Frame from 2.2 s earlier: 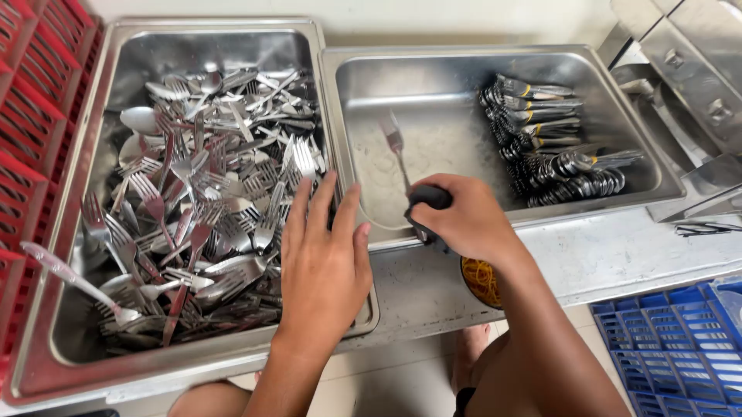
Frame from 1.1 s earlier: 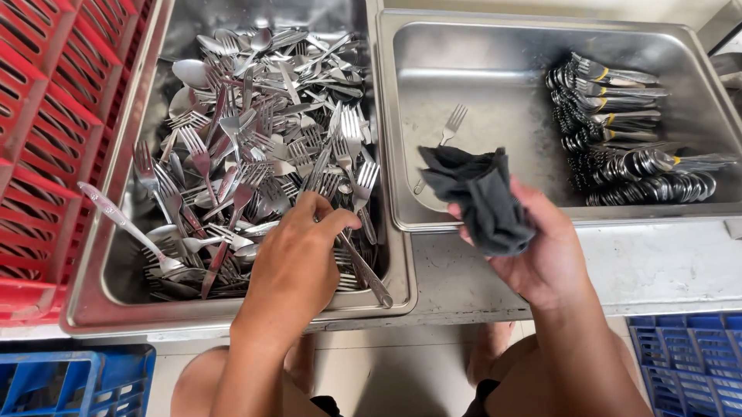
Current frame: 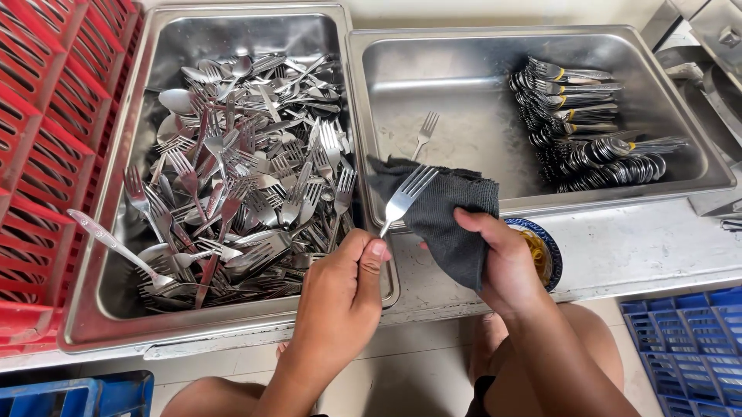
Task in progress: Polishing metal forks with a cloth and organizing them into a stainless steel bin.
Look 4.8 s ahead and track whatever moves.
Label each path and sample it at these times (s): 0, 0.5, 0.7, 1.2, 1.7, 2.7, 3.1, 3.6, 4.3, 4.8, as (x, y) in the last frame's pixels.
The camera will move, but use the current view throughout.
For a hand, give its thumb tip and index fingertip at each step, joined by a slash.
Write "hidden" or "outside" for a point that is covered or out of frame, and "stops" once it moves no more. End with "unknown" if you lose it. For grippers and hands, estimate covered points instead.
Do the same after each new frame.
dark gray cloth: (446, 217) (446, 212) (439, 220) (455, 211) (470, 207) (498, 199) (507, 207) (438, 242) (411, 329) (441, 231)
metal fork: (392, 215) (410, 213) (429, 235) (440, 241) (450, 243) (486, 215) (493, 213) (482, 187) (375, 226) (430, 249)
left hand: (376, 248)/(383, 261) (399, 258)/(408, 253) (416, 279)/(426, 266) (418, 283)/(428, 279) (427, 278)/(436, 271) (452, 275)/(455, 280) (441, 267)/(438, 274) (413, 293)/(418, 291) (379, 247)/(393, 233) (423, 280)/(443, 275)
right hand: (459, 213)/(431, 195) (478, 201)/(446, 203) (449, 224)/(436, 181) (463, 212)/(470, 195) (481, 200)/(484, 200) (518, 188)/(519, 228) (525, 199)/(519, 183) (454, 235)/(457, 233) (409, 315)/(396, 309) (449, 225)/(447, 226)

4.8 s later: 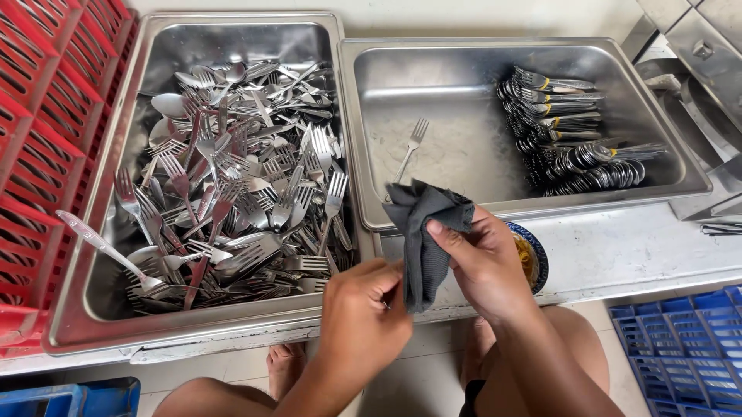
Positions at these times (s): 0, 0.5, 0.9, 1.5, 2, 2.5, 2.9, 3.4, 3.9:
dark gray cloth: (425, 232) (477, 196) (509, 174) (415, 248) (436, 210) (425, 243) (403, 248) (398, 234) (427, 227)
metal fork: (415, 249) (447, 225) (380, 222) (410, 185) (417, 170) (423, 155) stops
metal fork: (330, 214) (330, 214) (330, 214) (330, 214) (330, 214) (330, 214) (329, 210) (321, 193) (394, 218)
left hand: (408, 279)/(427, 274) (429, 260)/(433, 270) (380, 231)/(392, 224) (367, 217)/(373, 193) (383, 221)/(378, 199) (302, 218)/(308, 203) (328, 243)/(318, 239) (322, 206)/(326, 202) (380, 250)/(388, 241)
right hand: (433, 226)/(431, 227) (490, 191)/(483, 182) (533, 174)/(511, 162) (418, 225)/(402, 214) (439, 202)/(413, 195) (447, 225)/(413, 234) (423, 233)/(396, 237) (420, 219)/(404, 226) (457, 235)/(431, 219)

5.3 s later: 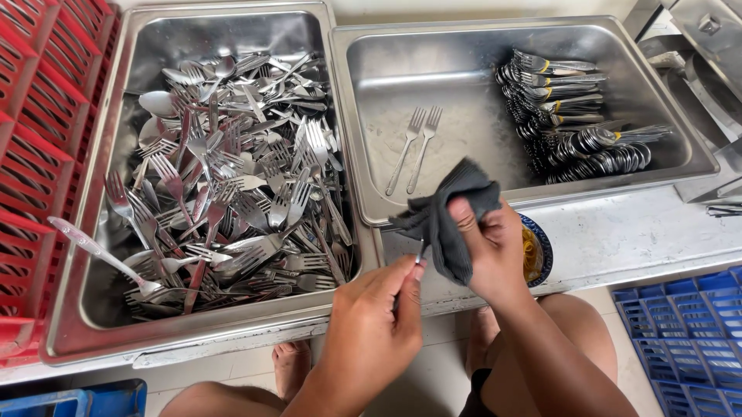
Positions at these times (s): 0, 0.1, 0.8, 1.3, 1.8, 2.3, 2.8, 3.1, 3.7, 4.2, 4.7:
dark gray cloth: (450, 218) (459, 211) (465, 209) (458, 218) (437, 251) (396, 332) (417, 267) (436, 222) (430, 250) (408, 235) (403, 239)
metal fork: (424, 243) (424, 246) (439, 249) (452, 215) (443, 200) (339, 228) (394, 184) (408, 159) (420, 147) stops
left hand: (414, 274)/(422, 261) (411, 274)/(422, 262) (427, 274)/(437, 261) (410, 268)/(428, 245) (402, 266)/(385, 266) (337, 232)/(351, 224) (361, 226)/(380, 214) (368, 228)/(378, 215) (359, 227)/(368, 210) (291, 242)/(290, 235) (293, 271)/(303, 263)
right hand: (456, 203)/(460, 229) (485, 191)/(475, 218) (450, 218)/(458, 207) (470, 207)/(469, 198) (439, 238)/(428, 235) (379, 308)/(385, 315) (416, 242)/(413, 254) (436, 207)/(427, 211) (443, 224)/(409, 231) (416, 214)/(410, 225) (408, 218)/(402, 228)

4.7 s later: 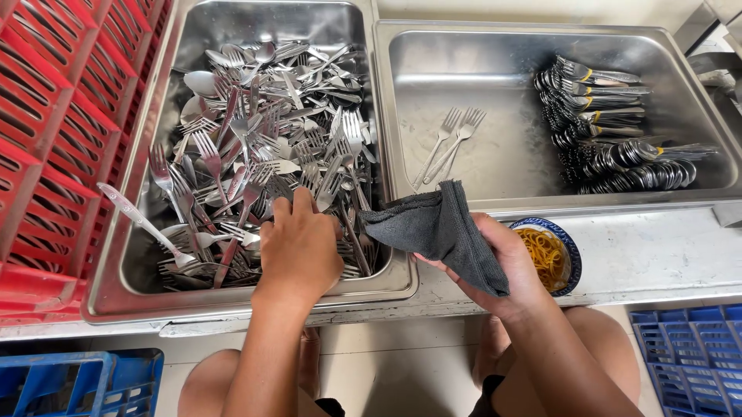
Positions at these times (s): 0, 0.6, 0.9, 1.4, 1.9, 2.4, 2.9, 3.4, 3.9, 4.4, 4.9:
dark gray cloth: (443, 232) (458, 222) (473, 221) (484, 238) (489, 217) (510, 218) (521, 219) (461, 221) (478, 215) (510, 205) (495, 209)
metal fork: hidden (359, 213) (406, 228) (430, 247) (431, 251) (461, 254) (473, 254) (434, 243) (449, 245) (443, 220) (476, 211)
left hand: (324, 255)/(334, 248) (357, 205)/(365, 202) (422, 226)/(426, 203) (461, 242)/(455, 217) (450, 262)/(445, 236) (460, 266)/(471, 262) (474, 278)/(477, 284) (442, 260)/(446, 261) (454, 263)/(457, 266) (453, 248)/(456, 242) (449, 262)/(460, 256)
right hand: (451, 211)/(443, 220) (469, 203)/(467, 217) (496, 221)/(485, 223) (507, 240)/(492, 259) (500, 206)/(479, 209) (502, 232)/(514, 229) (504, 232)/(506, 240) (469, 227)/(475, 224) (478, 217)/(490, 199) (522, 214)/(508, 227) (506, 201)/(491, 198)

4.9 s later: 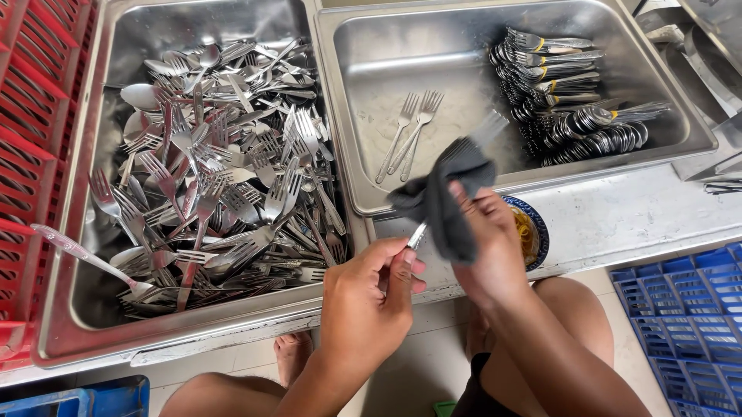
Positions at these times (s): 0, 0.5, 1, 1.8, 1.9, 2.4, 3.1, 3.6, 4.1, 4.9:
dark gray cloth: (446, 197) (406, 284) (389, 325) (434, 204) (436, 206) (413, 227) (400, 219) (405, 220) (405, 223) (423, 210)
metal fork: (441, 197) (375, 221) (327, 220) (398, 171) (396, 170) (401, 137) stops
large metal fork: hidden hidden hidden hidden hidden hidden hidden hidden (293, 204) (325, 237)
left hand: (403, 258)/(415, 250) (370, 234)/(383, 201) (310, 210)/(331, 207) (369, 218)/(377, 201) (370, 221)/(376, 202) (344, 222)/(350, 201) (303, 219)/(289, 218) (291, 221)/(256, 195) (275, 225)/(271, 216) (314, 243)/(308, 238)
right hand: (456, 188)/(441, 186) (401, 265)/(389, 257) (375, 307)/(374, 311) (440, 188)/(412, 186) (441, 189)/(404, 188) (437, 208)/(403, 212) (425, 200)/(393, 192) (424, 201)/(392, 200) (423, 202)/(392, 203) (442, 197)/(420, 191)

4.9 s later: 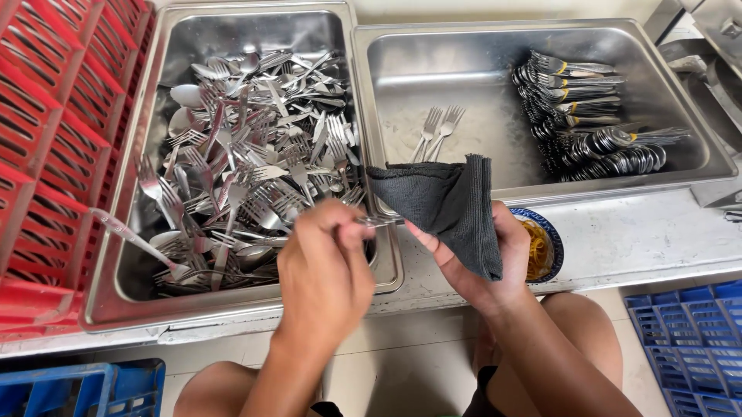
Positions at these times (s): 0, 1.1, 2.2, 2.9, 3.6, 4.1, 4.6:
dark gray cloth: (450, 208) (434, 219) (477, 203) (484, 194) (453, 229) (413, 289) (407, 306)
large metal fork: (365, 221) (421, 245) (465, 245) (457, 235) (475, 184) (396, 222) (343, 213)
left hand: (357, 225)/(350, 222) (414, 264)/(421, 266) (449, 279)/(460, 272) (431, 273)/(446, 269) (422, 277)/(440, 274) (396, 235)/(416, 224) (339, 212)/(351, 215)
right hand: (468, 197)/(448, 190) (432, 218)/(437, 196) (488, 195)/(482, 202) (499, 185)/(479, 182) (463, 219)/(443, 216) (413, 273)/(403, 264) (400, 287)/(389, 284)

